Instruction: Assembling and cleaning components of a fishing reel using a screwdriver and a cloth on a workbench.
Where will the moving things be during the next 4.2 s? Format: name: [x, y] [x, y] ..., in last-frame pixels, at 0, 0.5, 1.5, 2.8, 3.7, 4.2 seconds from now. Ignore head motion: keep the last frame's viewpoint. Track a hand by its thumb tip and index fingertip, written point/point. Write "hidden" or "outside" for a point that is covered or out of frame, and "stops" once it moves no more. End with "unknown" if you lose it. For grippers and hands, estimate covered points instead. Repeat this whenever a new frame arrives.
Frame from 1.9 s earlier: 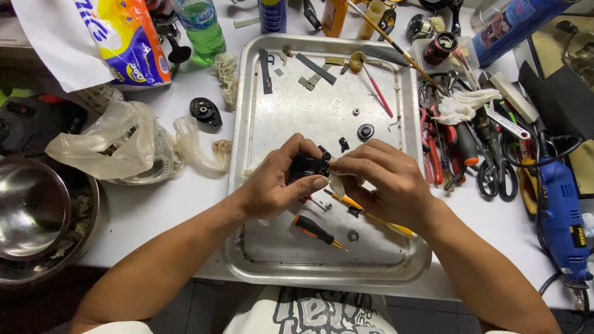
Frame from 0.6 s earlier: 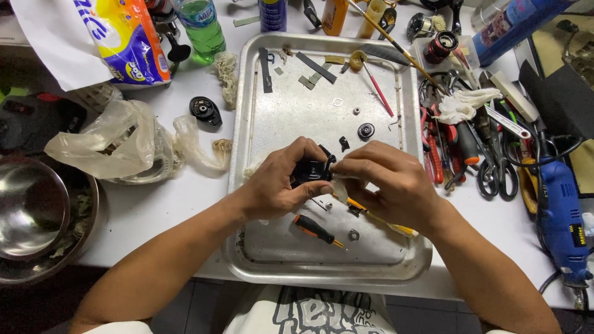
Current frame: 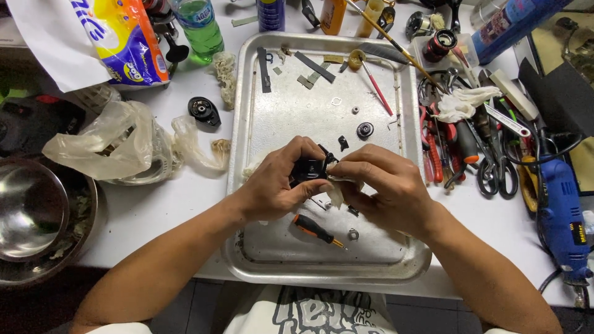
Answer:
black fishing reel housing: [311, 170] [315, 172] [315, 174] [323, 200] [314, 169] [309, 171]
stained off-white wiping cloth: [336, 190] [354, 181] [338, 187] [380, 191] [386, 197] [386, 197]
yellow screwdriver: [377, 215] [377, 215] [377, 215] [377, 215] [377, 181] [363, 187]
left hand: [326, 185]/[321, 162] [320, 188]/[326, 170] [317, 184]/[327, 176] [324, 217]/[337, 201] [328, 194]/[323, 160] [334, 192]/[326, 158]
right hand: [338, 171]/[328, 173] [355, 168]/[350, 164] [347, 176]/[342, 182] [369, 192]/[374, 189] [377, 193]/[372, 185] [380, 205]/[360, 186]

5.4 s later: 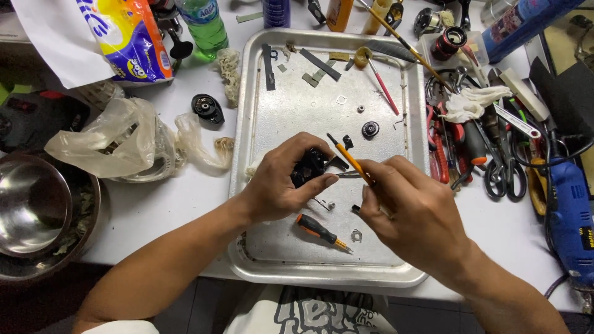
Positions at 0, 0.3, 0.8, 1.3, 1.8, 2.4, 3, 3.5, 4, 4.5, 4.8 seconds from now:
black fishing reel housing: [313, 165] [312, 168] [314, 178] [322, 210] [324, 209] [296, 139] [307, 150] [311, 152] [310, 150] [311, 159] [310, 168]
yellow screwdriver: [360, 171] [375, 153] [370, 166] [363, 161] [363, 161] [372, 193] [360, 202] [380, 216] stops
thin metal-shaft precision screwdriver: hidden hidden hidden hidden hidden hidden hidden hidden hidden [470, 105] [400, 150]
left hand: [334, 179]/[331, 155] [328, 189]/[334, 171] [331, 199]/[341, 179] [335, 236]/[354, 218] [339, 236]/[355, 217] [316, 151]/[321, 125] [325, 162]/[331, 136] [325, 166]/[331, 141] [326, 167]/[330, 140] [325, 175]/[332, 143] [328, 184]/[332, 155]
right hand: [370, 187]/[360, 162] [377, 164]/[369, 147] [361, 155]/[351, 165] [369, 151]/[359, 157] [365, 156]/[358, 157] [364, 183]/[368, 182] [367, 208]/[371, 205] [342, 213]/[364, 208] [465, 153]/[462, 155] [461, 123]/[472, 126] [415, 163]/[403, 150]

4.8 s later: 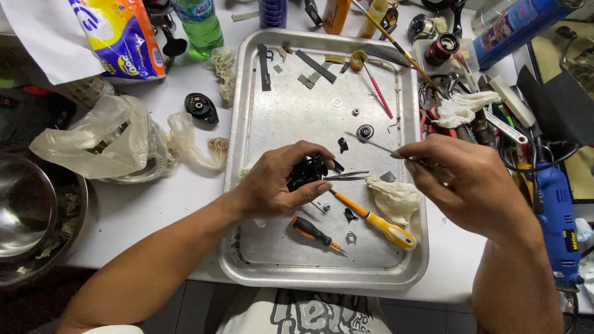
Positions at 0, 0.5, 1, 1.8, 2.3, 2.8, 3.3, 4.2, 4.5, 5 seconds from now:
black fishing reel housing: [308, 171] [309, 174] [313, 179] [314, 191] [303, 181] [300, 176] [304, 170] [309, 173] [308, 164] [301, 162]
thin metal-shaft precision screwdriver: [397, 154] [383, 167] [386, 183] [392, 193] [387, 184] [388, 175] [379, 172] [371, 183] [358, 182] [346, 179]
left hand: [326, 187]/[330, 159] [330, 189]/[334, 161] [333, 193]/[342, 163] [328, 211]/[347, 182] [326, 203]/[326, 187] [326, 190]/[325, 184] [323, 189]/[325, 176] [339, 194]/[320, 165] [327, 177]/[324, 147] [326, 183]/[314, 144]
right hand: [412, 167]/[400, 154] [396, 172]/[387, 165] [403, 192]/[394, 183] [411, 194]/[397, 189] [404, 190]/[391, 179] [406, 182]/[392, 175] [391, 181]/[389, 172] [373, 191]/[378, 182] [365, 191]/[368, 185] [349, 196]/[353, 180]

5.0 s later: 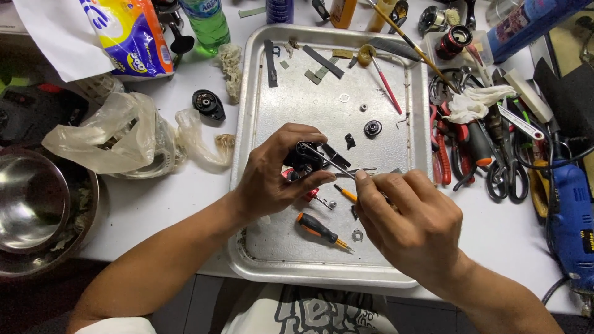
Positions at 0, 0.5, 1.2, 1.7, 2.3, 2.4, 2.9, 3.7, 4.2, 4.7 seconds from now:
black fishing reel housing: [305, 158] [308, 158] [306, 158] [305, 161] [306, 163] [305, 162] [310, 159] [314, 173] stops
thin metal-shaft precision screwdriver: [351, 174] [356, 173] [365, 181] [360, 183] [371, 175] [374, 177] [369, 181] [369, 184] [370, 186] [370, 190]
left hand: [331, 179]/[319, 139] [331, 177]/[321, 139] [326, 171]/[326, 143] [325, 175]/[323, 147] [329, 181]/[324, 146] [327, 177]/[325, 145] [314, 175]/[327, 161] [317, 192]/[330, 183] stops
right hand: [354, 192]/[358, 176] [371, 181]/[366, 177] [389, 199]/[373, 183] [382, 200]/[366, 184] [390, 190]/[376, 176] [396, 191]/[382, 178] [389, 195]/[376, 184] [395, 192]/[373, 183] [396, 195]/[376, 184] [394, 199]/[374, 185]

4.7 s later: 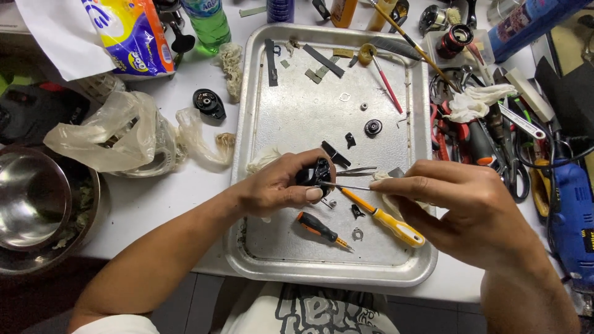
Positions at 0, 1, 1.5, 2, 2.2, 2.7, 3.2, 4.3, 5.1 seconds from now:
black fishing reel housing: [316, 174] [316, 164] [318, 169] [318, 174] [316, 172] [315, 162] [317, 163] [317, 181] [316, 182]
stained off-white wiping cloth: [397, 199] [397, 199] [397, 199] [397, 199] [397, 199] [397, 199] [397, 199] [367, 193] [345, 183]
thin metal-shaft precision screwdriver: [369, 189] [420, 131] [398, 149] [396, 163] [427, 127] [465, 115] hidden hidden hidden
left hand: [316, 194]/[330, 186] [329, 189]/[334, 163] [328, 195]/[346, 166] [332, 209]/[345, 169] [331, 206]/[342, 165] [332, 188]/[336, 157] [333, 185]/[340, 156] [331, 202]/[345, 172] [329, 201]/[336, 185]
right hand: [393, 198]/[373, 184] [427, 141]/[427, 132] [408, 163]/[401, 149] [410, 174]/[398, 159] [434, 136]/[433, 123] [462, 124]/[472, 130] [441, 144]/[458, 148] [350, 191]/[340, 186] [347, 198]/[337, 185]

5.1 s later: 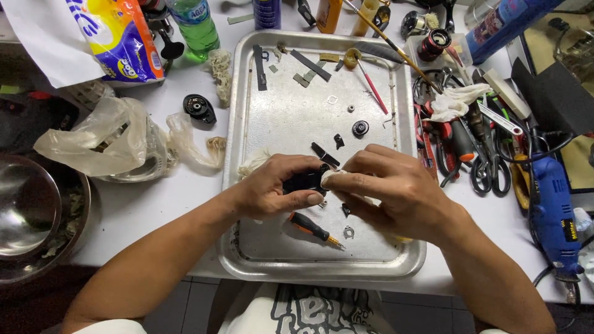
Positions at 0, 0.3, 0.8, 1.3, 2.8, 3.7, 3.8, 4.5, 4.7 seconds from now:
black fishing reel housing: [305, 181] [307, 182] [310, 182] [311, 186] [308, 181] [310, 183] [310, 183] [315, 197] [316, 201]
stained off-white wiping cloth: [332, 178] [335, 178] [361, 184] [358, 189] [334, 174] [355, 183] [352, 186] [366, 173] [364, 172]
left hand: [318, 198]/[325, 183] [320, 198]/[328, 187] [317, 199]/[329, 181] [319, 206]/[334, 190] [315, 194]/[325, 189] [316, 201]/[334, 180] [317, 199]/[335, 178] [314, 217]/[340, 198] [318, 229]/[344, 201]
right hand: [336, 195]/[325, 182] [338, 194]/[327, 181] [349, 186]/[340, 180] [351, 191]/[341, 188] [334, 189]/[330, 173] [341, 178]/[336, 174] [338, 178]/[333, 178] [359, 157]/[353, 145] [356, 157]/[349, 144]

